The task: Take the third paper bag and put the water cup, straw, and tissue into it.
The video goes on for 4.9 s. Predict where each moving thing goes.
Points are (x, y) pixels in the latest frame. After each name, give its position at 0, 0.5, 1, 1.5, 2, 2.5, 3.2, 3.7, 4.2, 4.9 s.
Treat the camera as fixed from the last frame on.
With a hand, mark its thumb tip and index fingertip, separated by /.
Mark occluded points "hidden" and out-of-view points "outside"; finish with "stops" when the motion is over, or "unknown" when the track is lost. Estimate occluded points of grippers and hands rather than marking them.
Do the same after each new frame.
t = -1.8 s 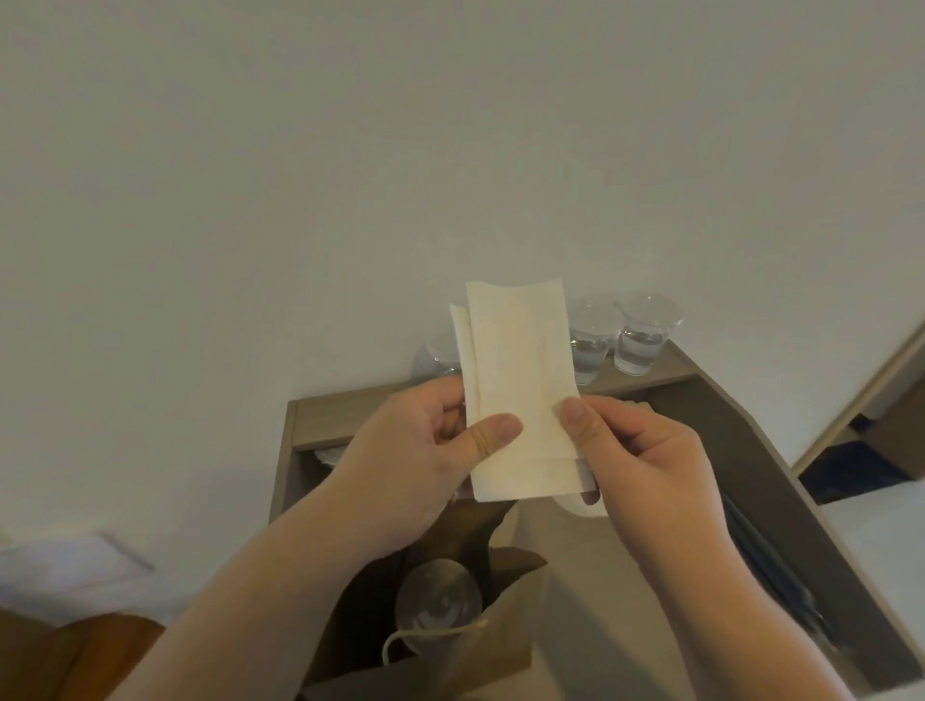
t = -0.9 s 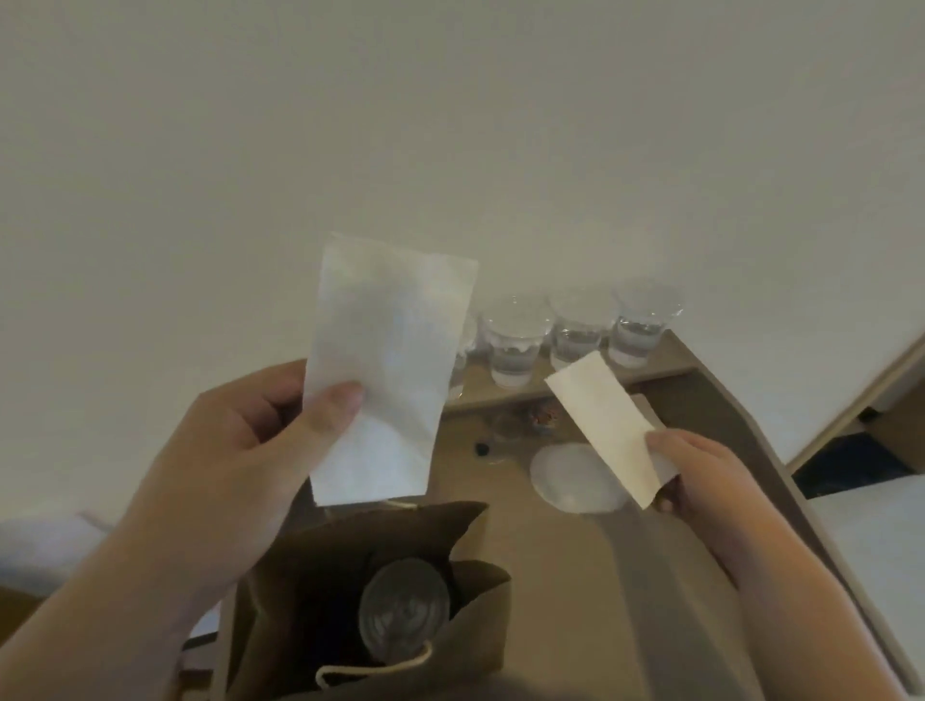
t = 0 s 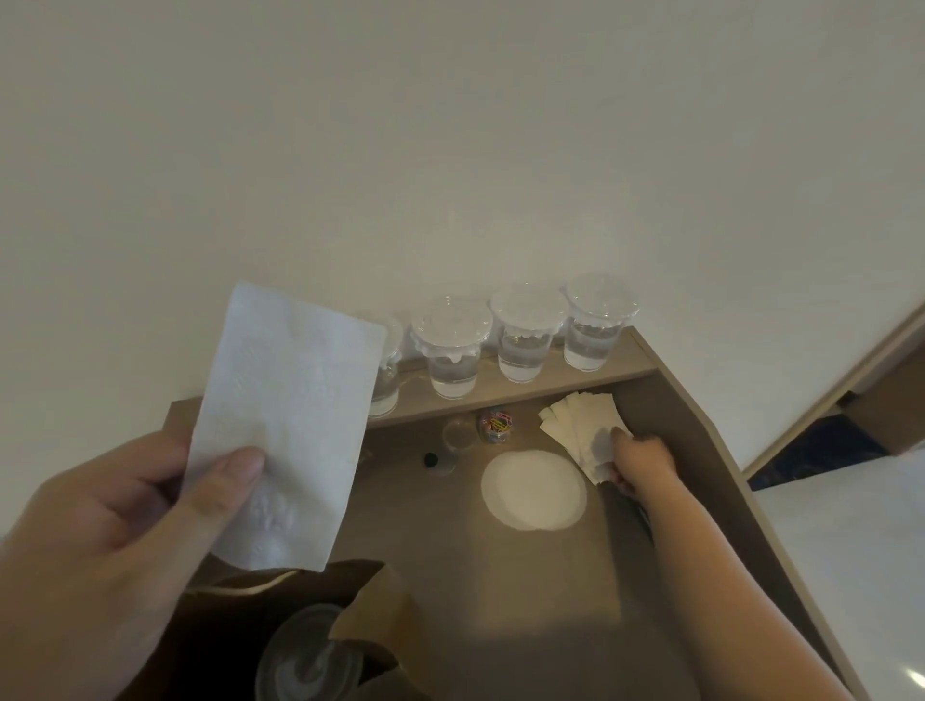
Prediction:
white paper tissue: (285, 426) (263, 497) (139, 666) (105, 695) outside hidden hidden hidden hidden hidden
brown paper bag with handles: (282, 648) (282, 648) (282, 648) outside outside outside outside outside outside (258, 688)
left hand: (244, 448)/(257, 426) (195, 538)/(255, 504) outside/(56, 688) outside/(40, 584) outside/(14, 572) outside outside outside/(162, 693) outside/(197, 612) outside/(207, 611)
right hand: (616, 433)/(627, 454) (283, 540)/(281, 481) (96, 653)/(170, 680) outside outside/(82, 575) (386, 557)/(341, 600) (359, 677)/(359, 677) (361, 622)/(346, 616) (505, 437)/(500, 430) (488, 419)/(494, 433)

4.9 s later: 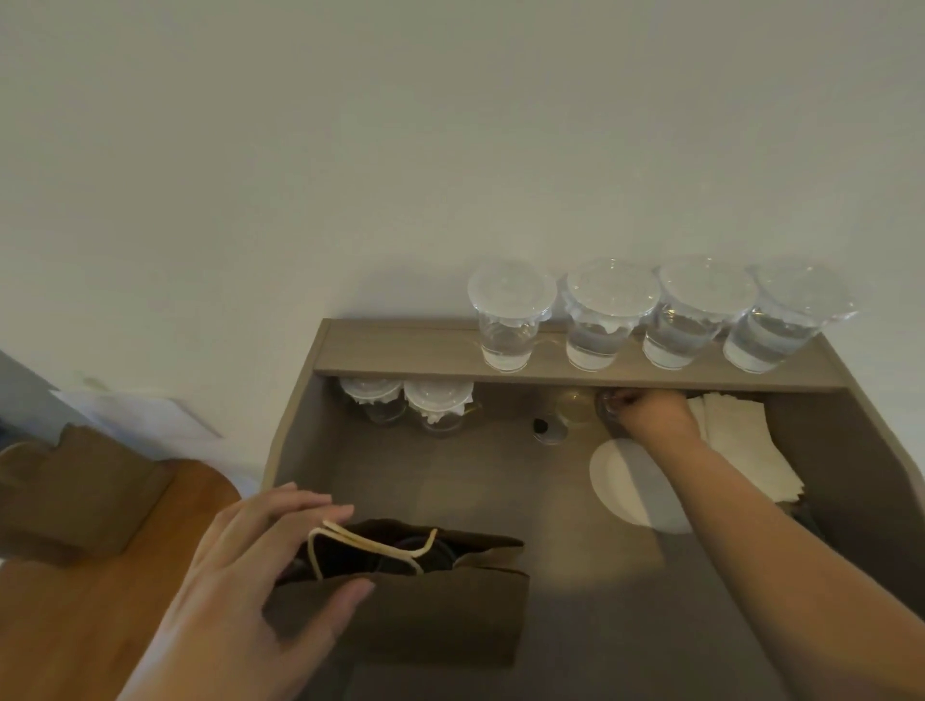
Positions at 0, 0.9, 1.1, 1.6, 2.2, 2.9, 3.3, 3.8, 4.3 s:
brown paper bag with handles: (405, 600) (334, 682) outside outside outside (376, 646) (377, 644) (356, 646) (354, 641)
small yellow paper clip: hidden (558, 502) (447, 532) (343, 641) (242, 688) (422, 524) hidden hidden hidden
left hand: (367, 598)/(359, 515) (315, 624)/(311, 508) (332, 654)/(371, 594) (207, 659)/(256, 575) outside (367, 601)/(370, 542) (367, 573)/(376, 555) (356, 565)/(364, 563) (368, 554)/(373, 545)
right hand: (610, 400)/(615, 416) (564, 522)/(553, 522) (448, 563)/(436, 543) (385, 638)/(338, 621) outside/(268, 677) (433, 511)/(435, 531) (376, 541)/(388, 554) (371, 550)/(376, 562) (367, 544)/(374, 554)

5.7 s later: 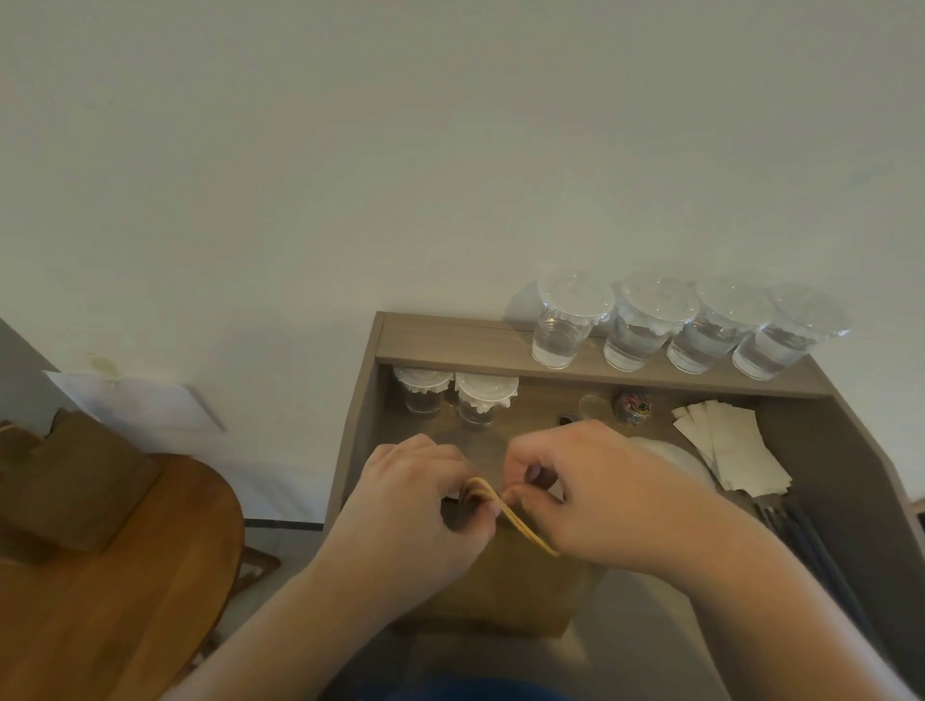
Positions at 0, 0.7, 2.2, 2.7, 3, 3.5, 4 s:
brown paper bag with handles: (494, 575) (494, 576) (499, 558) (516, 560) (579, 588) (634, 639) outside
small yellow paper clip: hidden hidden (518, 494) (529, 506) (582, 535) (629, 587) hidden
left hand: (506, 497)/(490, 499) (498, 503)/(497, 498) (437, 517)/(445, 496) (443, 530)/(453, 515) (499, 575)/(520, 544) (574, 647)/(566, 630) outside
right hand: (510, 490)/(518, 500) (502, 500)/(509, 502) (605, 512)/(594, 498) (624, 530)/(610, 506) (674, 536)/(654, 508) (748, 633)/(684, 547) outside

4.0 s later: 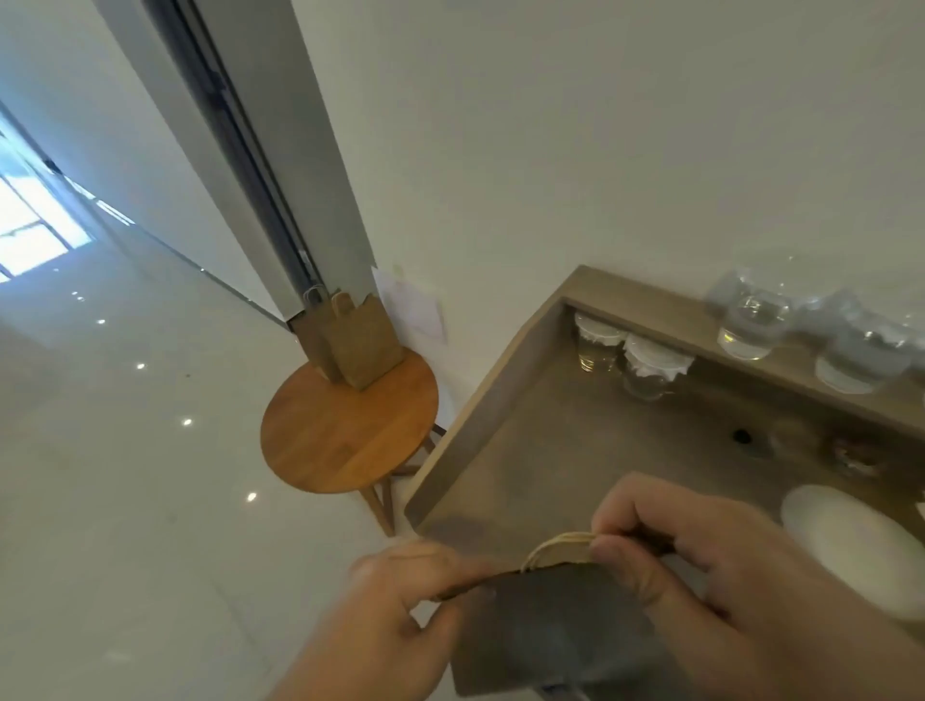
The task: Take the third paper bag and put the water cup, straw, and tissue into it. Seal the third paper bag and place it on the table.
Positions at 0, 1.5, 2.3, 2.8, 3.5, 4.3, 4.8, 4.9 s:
brown paper bag with handles: (556, 624) (271, 500) (336, 401) (387, 386) (404, 378) (390, 363) stops
left hand: (482, 600)/(517, 568) (84, 433)/(83, 399) (186, 306)/(193, 288) (252, 280)/(260, 266) (287, 270)/(295, 258) (283, 262)/(291, 246) (227, 258)/(250, 244) (224, 270)/(245, 250)
right hand: (608, 543)/(604, 552) (106, 396)/(100, 413) (257, 327)/(256, 323) (329, 316)/(332, 324) (362, 311)/(368, 318) (348, 281)/(363, 285) (277, 279)/(309, 280) (257, 294)/(292, 294)

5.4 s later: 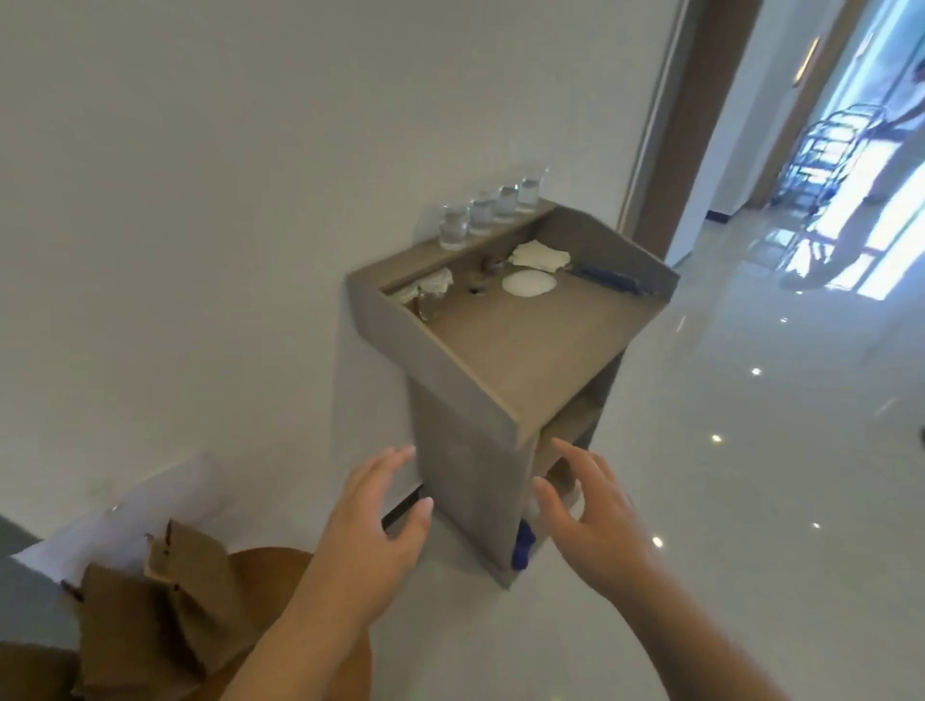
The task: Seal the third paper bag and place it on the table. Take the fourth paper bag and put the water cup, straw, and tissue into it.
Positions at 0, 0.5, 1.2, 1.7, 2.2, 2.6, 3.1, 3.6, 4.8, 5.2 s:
brown paper bag with handles: hidden hidden hidden hidden hidden (528, 423) (524, 429) (537, 424) (677, 436) (781, 332)
left hand: (429, 497)/(421, 447) (685, 386)/(671, 347) (636, 380)/(643, 365) (618, 442)/(612, 426) (583, 462)/(575, 454) (568, 468)/(560, 460) (564, 466)/(555, 457) (558, 469)/(553, 459) (662, 436)/(659, 444) (749, 345)/(739, 343)
right hand: (542, 475)/(556, 437) (758, 382)/(759, 354) (676, 366)/(670, 353) (633, 415)/(618, 408) (602, 461)/(591, 455) (568, 431)/(560, 420) (540, 432)/(537, 413) (555, 416)/(549, 411) (699, 448)/(687, 441) (753, 338)/(757, 338)

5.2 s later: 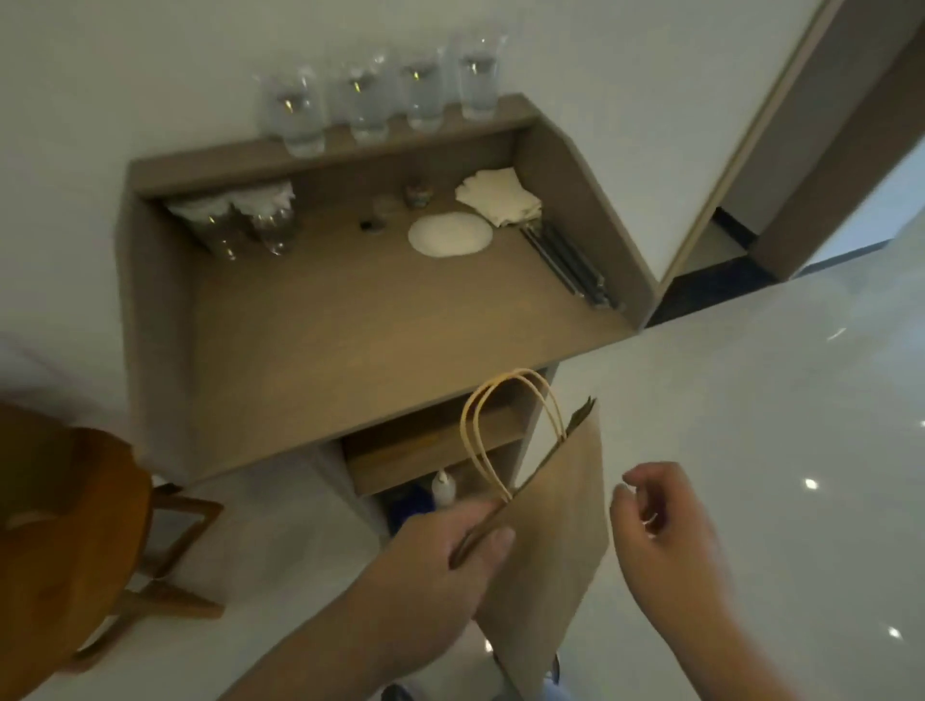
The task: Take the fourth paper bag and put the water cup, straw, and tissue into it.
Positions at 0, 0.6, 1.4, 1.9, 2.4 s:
brown paper bag with handles: (546, 546) (740, 384) (586, 334) (309, 274) (196, 205)
left hand: (511, 522)/(528, 499) (652, 401)/(640, 387) (462, 343)/(447, 299) (177, 357)/(133, 250) (109, 160)/(111, 148)
right hand: (614, 487)/(618, 490) (768, 348)/(636, 371) (617, 338)/(544, 215) (480, 176)/(431, 123) (300, 203)/(251, 210)

